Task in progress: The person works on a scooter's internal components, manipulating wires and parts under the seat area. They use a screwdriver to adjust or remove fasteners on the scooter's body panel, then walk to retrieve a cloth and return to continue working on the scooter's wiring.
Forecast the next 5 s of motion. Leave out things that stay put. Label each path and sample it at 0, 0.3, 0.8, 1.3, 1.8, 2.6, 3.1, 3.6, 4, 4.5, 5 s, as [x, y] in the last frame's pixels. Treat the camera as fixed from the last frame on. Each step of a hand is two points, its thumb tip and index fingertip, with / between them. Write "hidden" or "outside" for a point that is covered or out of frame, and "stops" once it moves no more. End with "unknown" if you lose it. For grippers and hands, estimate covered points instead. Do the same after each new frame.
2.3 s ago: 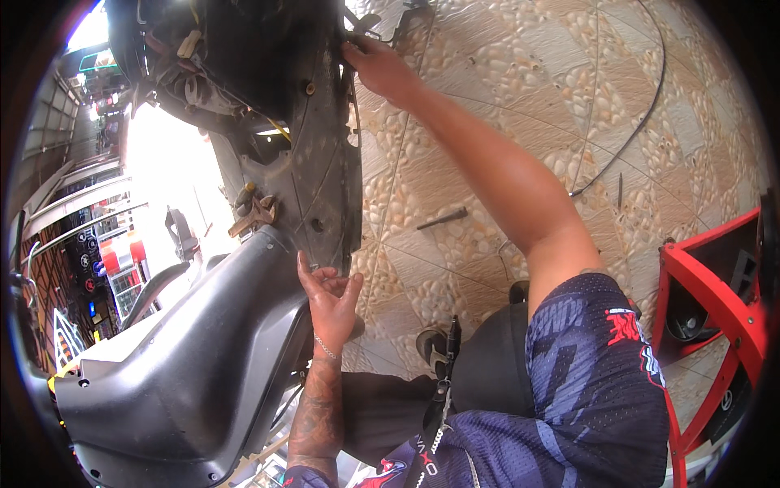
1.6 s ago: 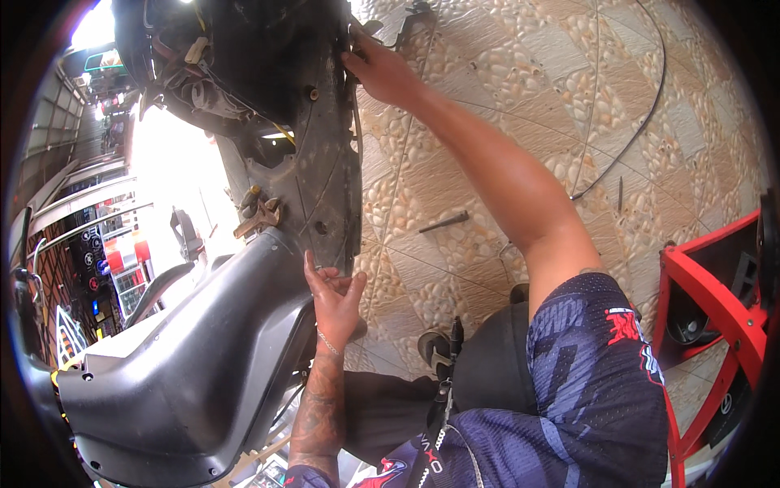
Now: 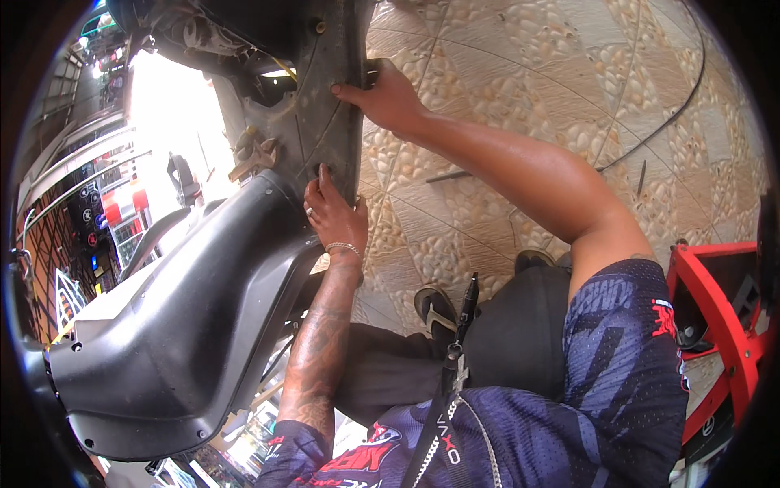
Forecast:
left hand: [358, 203]/[320, 167] [361, 194]/[319, 164] [360, 181]/[314, 153] stops
right hand: [332, 93]/[367, 80] [333, 89]/[366, 76] [334, 88]/[367, 74] [354, 86]/[369, 78] [367, 195]/[370, 194] [366, 191]/[366, 194] [364, 190]/[360, 204] [363, 183]/[357, 194] [363, 187]/[357, 197] [362, 189]/[357, 194] [361, 187]/[354, 190]

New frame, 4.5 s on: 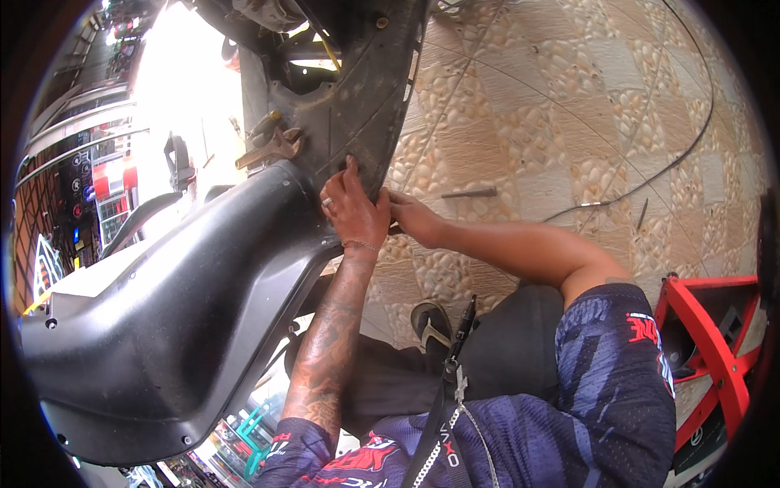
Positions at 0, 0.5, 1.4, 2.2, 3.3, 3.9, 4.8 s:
flat metal prying tool (screwdriver): [470, 194] [470, 194] [433, 208] [418, 206] [411, 202] stops
right hand: [379, 199]/[373, 204] [379, 198]/[370, 200] [445, 215]/[447, 210] [414, 215]/[415, 209] [408, 201]/[408, 207] [408, 205]/[408, 220] [404, 204]/[405, 220]

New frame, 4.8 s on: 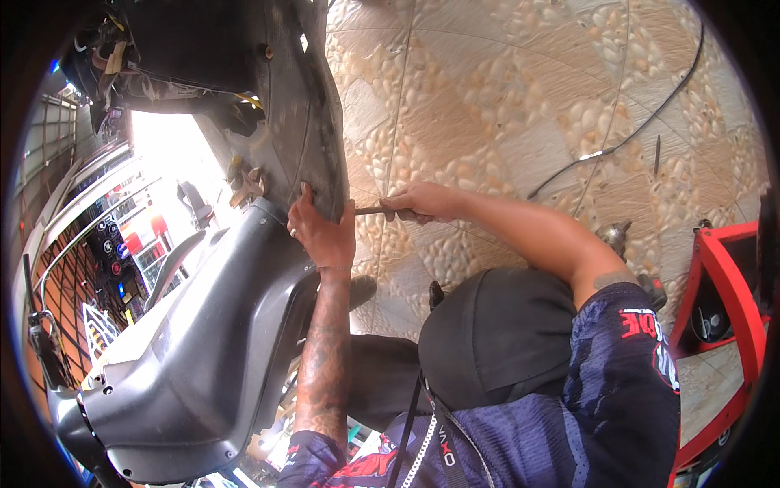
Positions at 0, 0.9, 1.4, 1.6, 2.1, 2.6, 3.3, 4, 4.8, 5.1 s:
flat metal prying tool (screwdriver): [380, 209] [415, 181] [420, 168] stops
left hand: [350, 206]/[304, 186] [352, 206]/[306, 187] [353, 206]/[306, 188] [353, 206]/[307, 186] [352, 206]/[306, 186] [354, 205]/[307, 185] [357, 202]/[308, 183] [357, 202]/[308, 183] [354, 190]/[307, 178] [353, 187]/[307, 178]
right hand: [382, 205]/[391, 219] [418, 179]/[426, 179] [324, 88]/[330, 58] [318, 86]/[322, 56] [332, 121]/[328, 70] [316, 105]/[327, 52] [263, 25]/outside [301, 124]/[335, 85] [302, 128]/[337, 87] [307, 140]/[334, 83]

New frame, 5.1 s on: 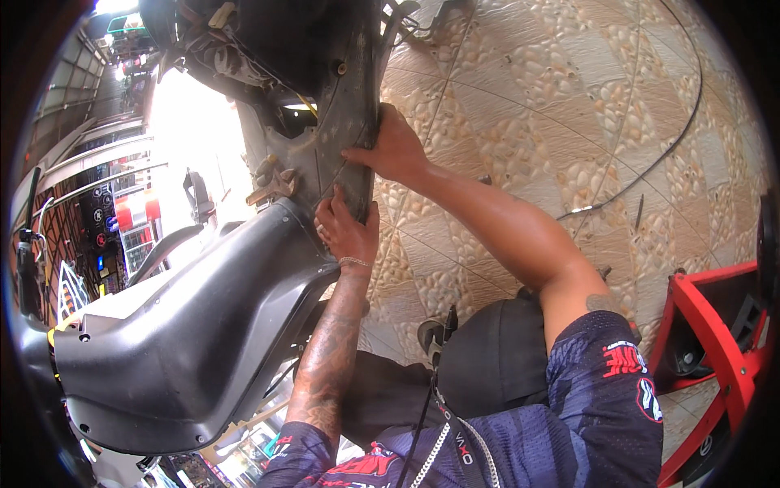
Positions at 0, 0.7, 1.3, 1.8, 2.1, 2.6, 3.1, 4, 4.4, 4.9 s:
flat metal prying tool (screwdriver): [478, 183] [478, 183] [478, 183] [478, 183] [478, 183] [465, 186] [402, 227] [394, 230] stops
left hand: [374, 207]/[336, 189] [375, 192]/[334, 168] stops
right hand: [348, 155]/[381, 112] [346, 154]/[382, 114] [345, 132]/[386, 105] [338, 54]/[369, 55] [345, 57]/[371, 52] [467, 187]/[466, 182] [404, 237]/[409, 230] [400, 239]/[403, 231] [398, 234]/[399, 240] [402, 230]/[402, 245]

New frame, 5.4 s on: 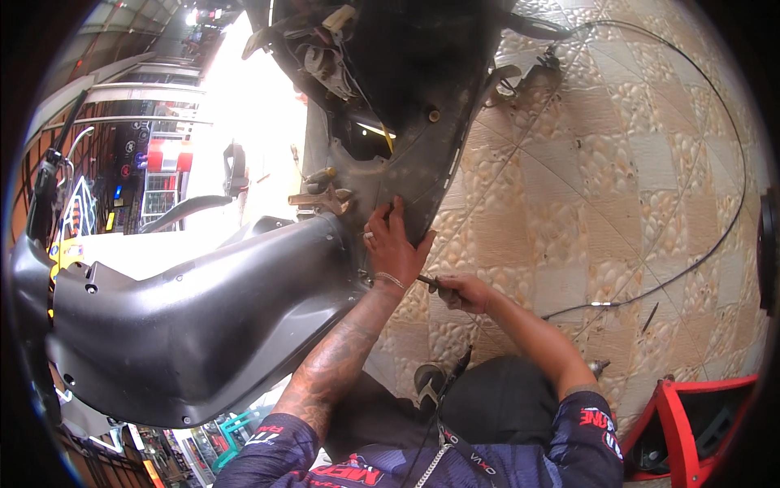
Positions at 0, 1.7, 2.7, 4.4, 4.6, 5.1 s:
flat metal prying tool (screwdriver): [433, 283] hidden hidden [498, 316] stops
left hand: [430, 237]/[396, 199] [205, 350]/[239, 281] [297, 152]/[287, 195] unknown

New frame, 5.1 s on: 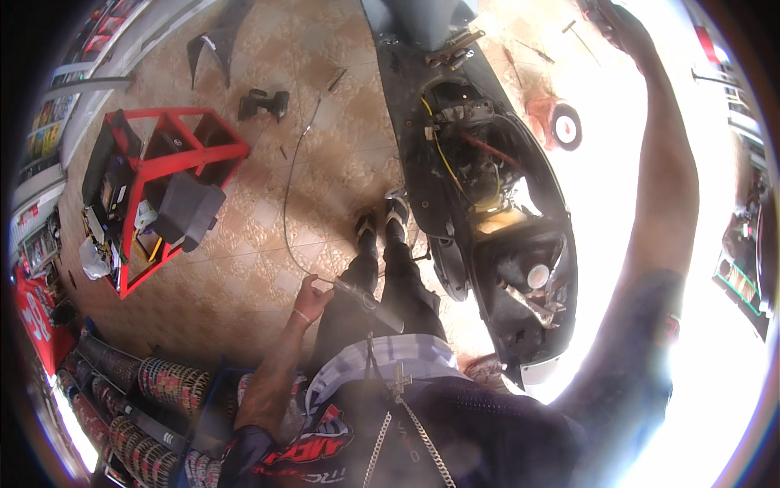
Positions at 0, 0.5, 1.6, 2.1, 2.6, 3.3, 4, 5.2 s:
left hand: [330, 295]/[314, 278] [338, 285]/[322, 266] [425, 226]/[420, 225] [399, 198]/[414, 189] [262, 255]/[313, 209] [219, 291]/[240, 253] [238, 318]/[247, 277] [247, 362]/[252, 346]
right hand: [596, 8]/[597, 13] [598, 0]/[599, 11] outside/[586, 11] [482, 138]/[521, 92] [310, 262]/[288, 219] [260, 249]/[256, 192] [292, 272]/[273, 231] [371, 266]/[391, 248]

